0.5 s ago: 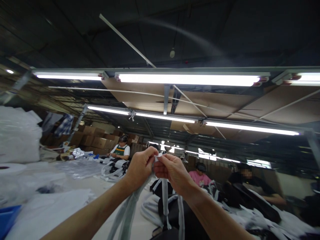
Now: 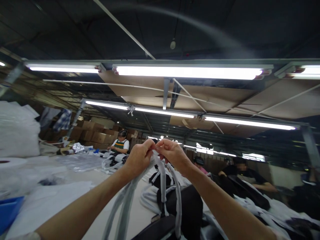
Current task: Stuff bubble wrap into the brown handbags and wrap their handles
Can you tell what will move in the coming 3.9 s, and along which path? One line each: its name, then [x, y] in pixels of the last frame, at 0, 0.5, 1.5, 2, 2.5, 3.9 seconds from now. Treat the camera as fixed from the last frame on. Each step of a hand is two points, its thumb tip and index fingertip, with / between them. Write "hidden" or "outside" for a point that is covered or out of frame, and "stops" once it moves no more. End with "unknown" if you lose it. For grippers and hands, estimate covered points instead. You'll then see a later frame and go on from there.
dark handbag with white-wrapped handles: [156, 228] outside outside outside [117, 238] [135, 228]
white plastic handle tie: [156, 151] [161, 152] [139, 153] [155, 147] [133, 134] [158, 160]
left hand: [150, 152]/[154, 153] [151, 169]/[161, 168] [151, 167]/[152, 161] [145, 168]/[155, 156] [127, 153]/[127, 152] outside
right hand: [153, 150]/[156, 150] [161, 134]/[163, 137] [161, 226]/[161, 222] outside [179, 236]/[177, 216] outside/[192, 235]

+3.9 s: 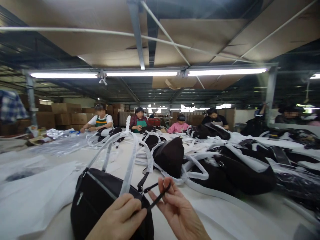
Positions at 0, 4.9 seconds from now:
dark handbag with white-wrapped handles: [106, 201] [102, 211]
left hand: [136, 222]/[148, 219] [152, 194]/[151, 192]
right hand: [168, 196]/[170, 182] [106, 146]/[111, 139]

